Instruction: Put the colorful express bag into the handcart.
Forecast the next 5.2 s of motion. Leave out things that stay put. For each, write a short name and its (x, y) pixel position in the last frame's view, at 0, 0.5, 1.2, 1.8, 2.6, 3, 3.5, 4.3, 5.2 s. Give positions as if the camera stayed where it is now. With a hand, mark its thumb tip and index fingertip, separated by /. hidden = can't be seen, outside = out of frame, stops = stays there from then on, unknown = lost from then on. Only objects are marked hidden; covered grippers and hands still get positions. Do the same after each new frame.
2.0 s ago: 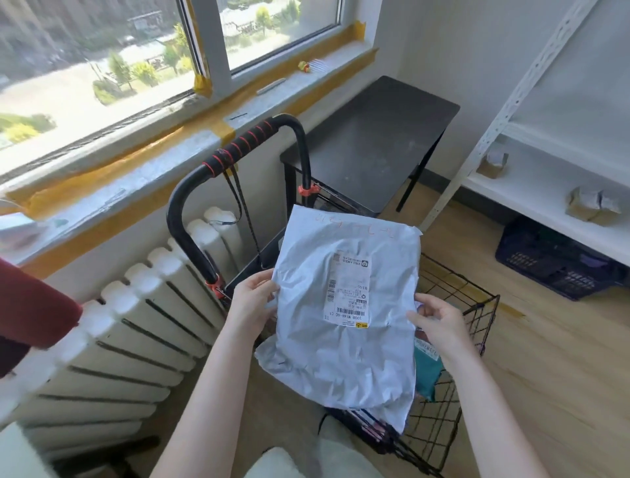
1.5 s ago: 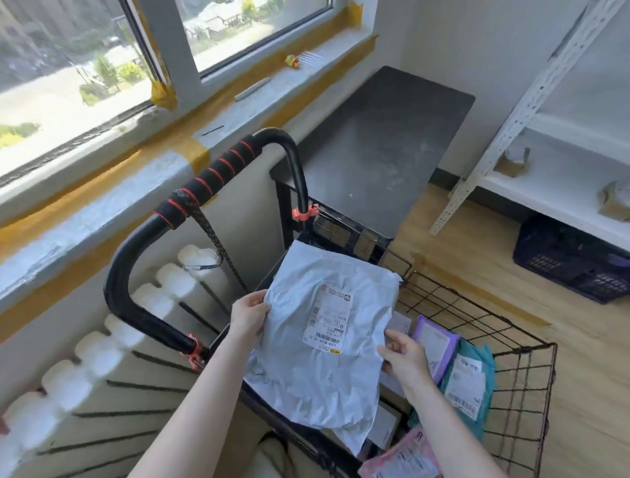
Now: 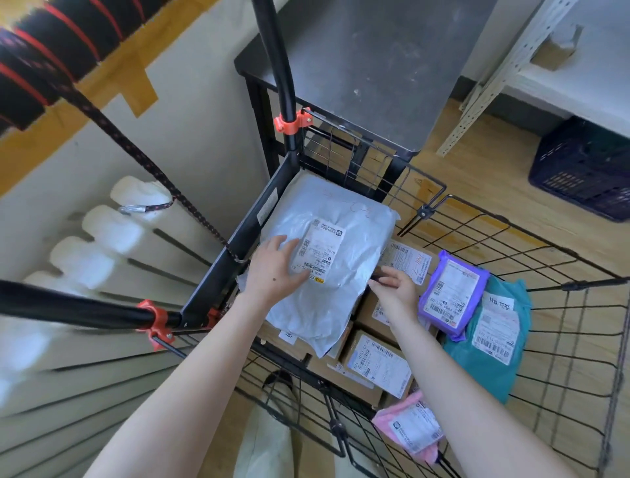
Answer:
left hand: (309, 268)/(297, 238) (323, 256)/(323, 259) unknown
right hand: (371, 281)/(381, 270) (409, 290)/(405, 266) unknown

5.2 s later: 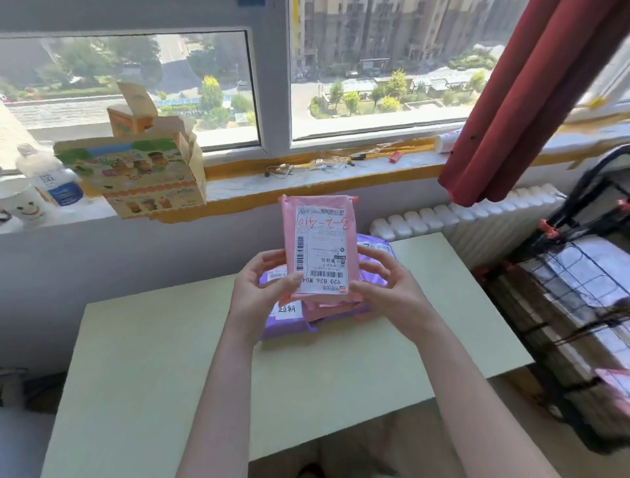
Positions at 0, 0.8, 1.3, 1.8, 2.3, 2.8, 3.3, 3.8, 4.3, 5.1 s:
pink mailer with red writing: (321, 246) (534, 300) outside outside outside outside outside outside outside outside
left hand: (304, 278)/(293, 256) (503, 317)/(498, 297) outside outside outside outside outside outside outside outside
right hand: (350, 288)/(352, 250) (570, 366)/(578, 321) outside outside outside outside outside outside outside outside

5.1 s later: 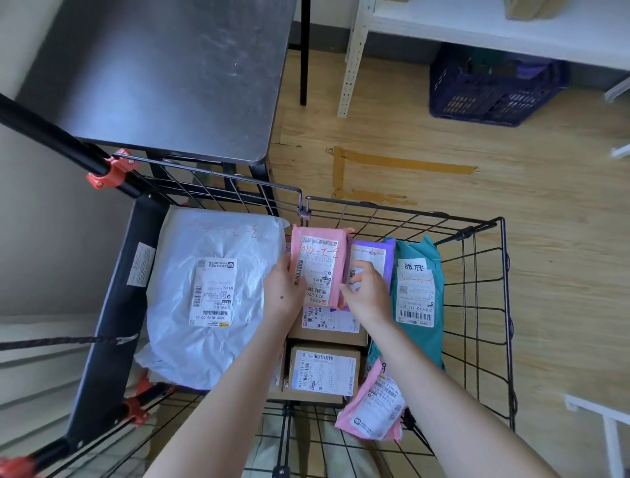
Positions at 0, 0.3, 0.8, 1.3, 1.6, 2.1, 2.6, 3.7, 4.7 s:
left hand: (299, 278)/(294, 259) (301, 278)/(299, 263) (339, 292)/(334, 295) outside unknown
right hand: (340, 283)/(351, 265) (350, 291)/(357, 269) (389, 318)/(384, 296) outside/(413, 464) unknown

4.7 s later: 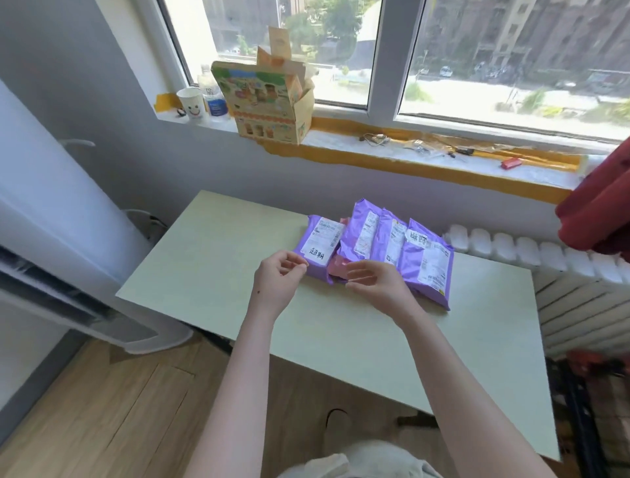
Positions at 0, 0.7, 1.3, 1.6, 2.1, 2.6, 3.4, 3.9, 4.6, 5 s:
thick boxy purple mailer: (320, 244) (318, 239) (308, 247) (302, 237) (305, 175) (349, 161) outside outside outside outside
left hand: (301, 266)/(305, 267) (297, 248)/(299, 247) (289, 248)/(291, 248) (283, 237)/(286, 236) (273, 182)/(285, 175) (299, 178)/(317, 156) (567, 450)/(597, 384) outside outside outside
right hand: (349, 286)/(344, 269) (306, 272)/(315, 255) (297, 265)/(304, 252) (298, 247)/(307, 234) (303, 196)/(317, 177) (335, 204)/(362, 171) outside outside outside outside

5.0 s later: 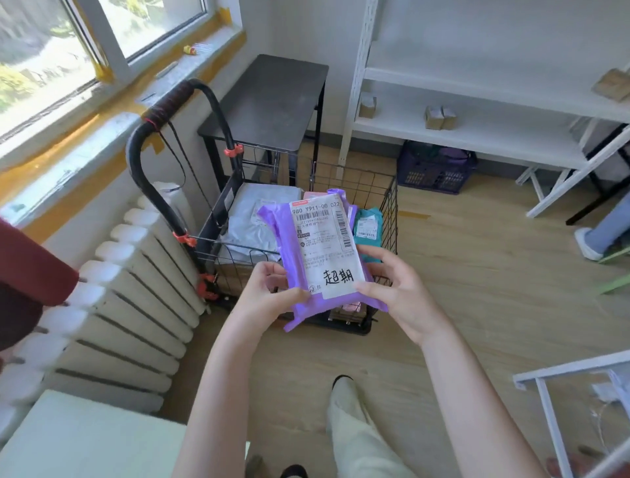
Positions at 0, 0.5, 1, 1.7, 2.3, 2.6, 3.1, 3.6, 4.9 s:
thick boxy purple mailer: (317, 254) (333, 225) (312, 213) (318, 247) (317, 253) (315, 254) (315, 249) stops
left hand: (308, 297)/(288, 278) (325, 200)/(311, 213) (297, 197)/(282, 206) (298, 230)/(295, 232) (296, 233)/(296, 239) (295, 235)/(294, 242) (297, 228)/(299, 229) (313, 200)/(315, 190) (290, 195)/(294, 176)
right hand: (351, 287)/(353, 249) (371, 220)/(364, 193) (346, 193)/(364, 185) (332, 233)/(341, 227) (325, 249)/(337, 230) (330, 247)/(335, 232) (330, 240)/(329, 233) (334, 197)/(330, 190) (327, 176)/(310, 156)

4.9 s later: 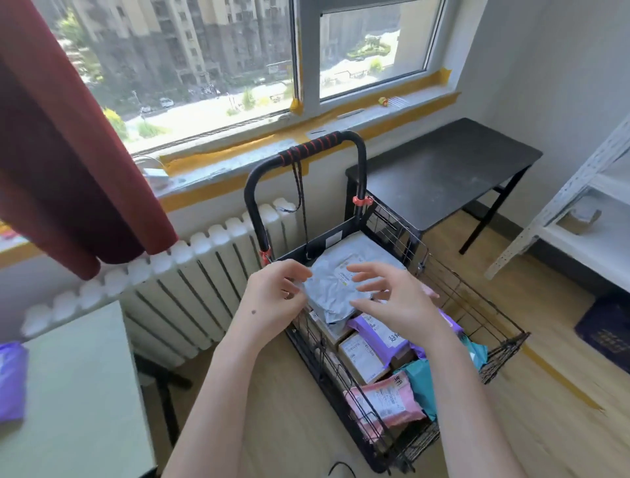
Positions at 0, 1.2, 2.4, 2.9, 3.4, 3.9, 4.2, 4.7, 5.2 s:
flat purple mailer: (10, 379) (10, 379) (10, 379) (12, 386) (19, 393) (26, 390) outside outside (23, 385)
left hand: (294, 295)/(312, 279) outside outside outside outside outside outside outside outside
right hand: (351, 299)/(345, 268) outside outside outside outside/(9, 371) outside/(3, 362) outside outside outside

